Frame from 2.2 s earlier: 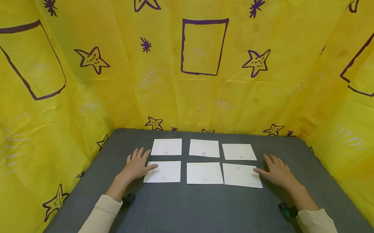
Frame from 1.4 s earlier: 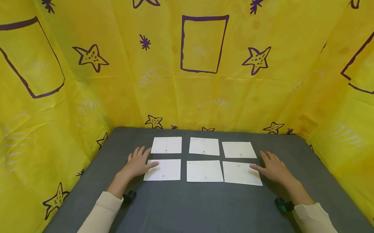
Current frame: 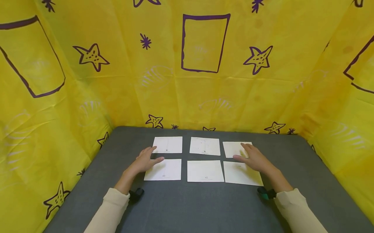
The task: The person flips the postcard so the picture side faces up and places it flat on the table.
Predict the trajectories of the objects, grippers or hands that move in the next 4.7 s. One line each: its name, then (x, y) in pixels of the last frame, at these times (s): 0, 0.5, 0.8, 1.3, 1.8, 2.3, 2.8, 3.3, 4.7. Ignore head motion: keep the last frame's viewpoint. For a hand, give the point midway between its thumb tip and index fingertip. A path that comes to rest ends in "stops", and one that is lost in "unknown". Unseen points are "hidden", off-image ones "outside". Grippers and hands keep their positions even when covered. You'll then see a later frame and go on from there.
left hand: (157, 153) (156, 149) (156, 148) (157, 146) (157, 144) (155, 142) stops
right hand: (237, 151) (229, 146) (225, 144) (220, 143) (211, 142) (203, 141) (194, 139) (186, 139) (174, 142)

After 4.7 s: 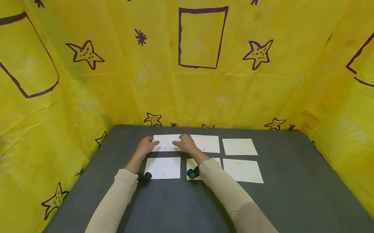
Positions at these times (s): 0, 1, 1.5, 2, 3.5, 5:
blue and white postcard with large lettering: (167, 143) (166, 144) (166, 142) (166, 142) (169, 138) (168, 135)
left hand: (152, 141) (148, 145) (147, 143) (148, 141) (149, 137) (147, 133)
right hand: (173, 141) (177, 141) (178, 142) (179, 141) (181, 137) (182, 134)

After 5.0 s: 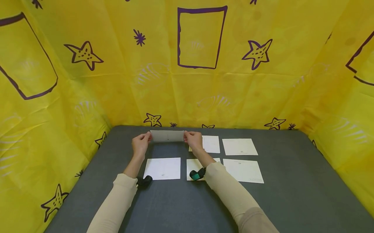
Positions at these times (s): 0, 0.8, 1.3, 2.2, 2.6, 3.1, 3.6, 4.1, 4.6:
blue and white postcard with large lettering: (168, 136) (167, 137) (167, 138) (166, 139) (167, 140) (166, 143) stops
left hand: (147, 134) (146, 135) (146, 136) (148, 139) (149, 141) (148, 144) (148, 147) (145, 145) (151, 143)
right hand: (181, 134) (182, 135) (180, 137) (179, 138) (180, 141) (179, 145) (178, 146) (177, 146) (182, 142)

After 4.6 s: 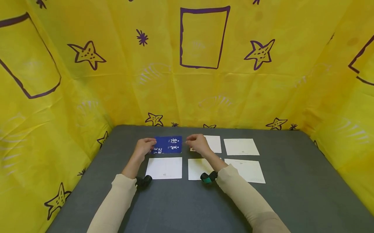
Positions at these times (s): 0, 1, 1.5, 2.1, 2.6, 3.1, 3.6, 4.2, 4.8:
left hand: (152, 142) (171, 142) (180, 141) (189, 144) (190, 144) (190, 144) (187, 146) stops
right hand: (184, 142) (203, 140) (211, 140) (216, 142) (217, 143) stops

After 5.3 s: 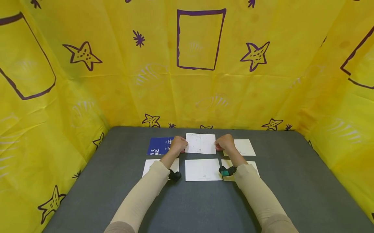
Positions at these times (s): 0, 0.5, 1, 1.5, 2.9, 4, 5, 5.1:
right hand: (214, 144) (214, 142) (214, 140) (216, 138) (216, 138) (219, 136) (219, 139) (218, 139)

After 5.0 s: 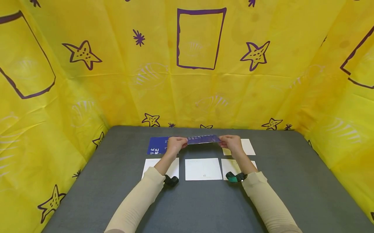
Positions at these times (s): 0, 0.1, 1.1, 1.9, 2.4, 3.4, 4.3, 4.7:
blue and white postcard with small lettering: (203, 139) (203, 140) (202, 141) (202, 144) (203, 143) (202, 145) stops
left hand: (185, 141) (185, 141) (184, 142) (186, 144) (187, 144) (186, 147) (187, 144) (194, 143)
right hand: (219, 138) (218, 139) (216, 144) (217, 147) (218, 145) (216, 147) (219, 145) (227, 144)

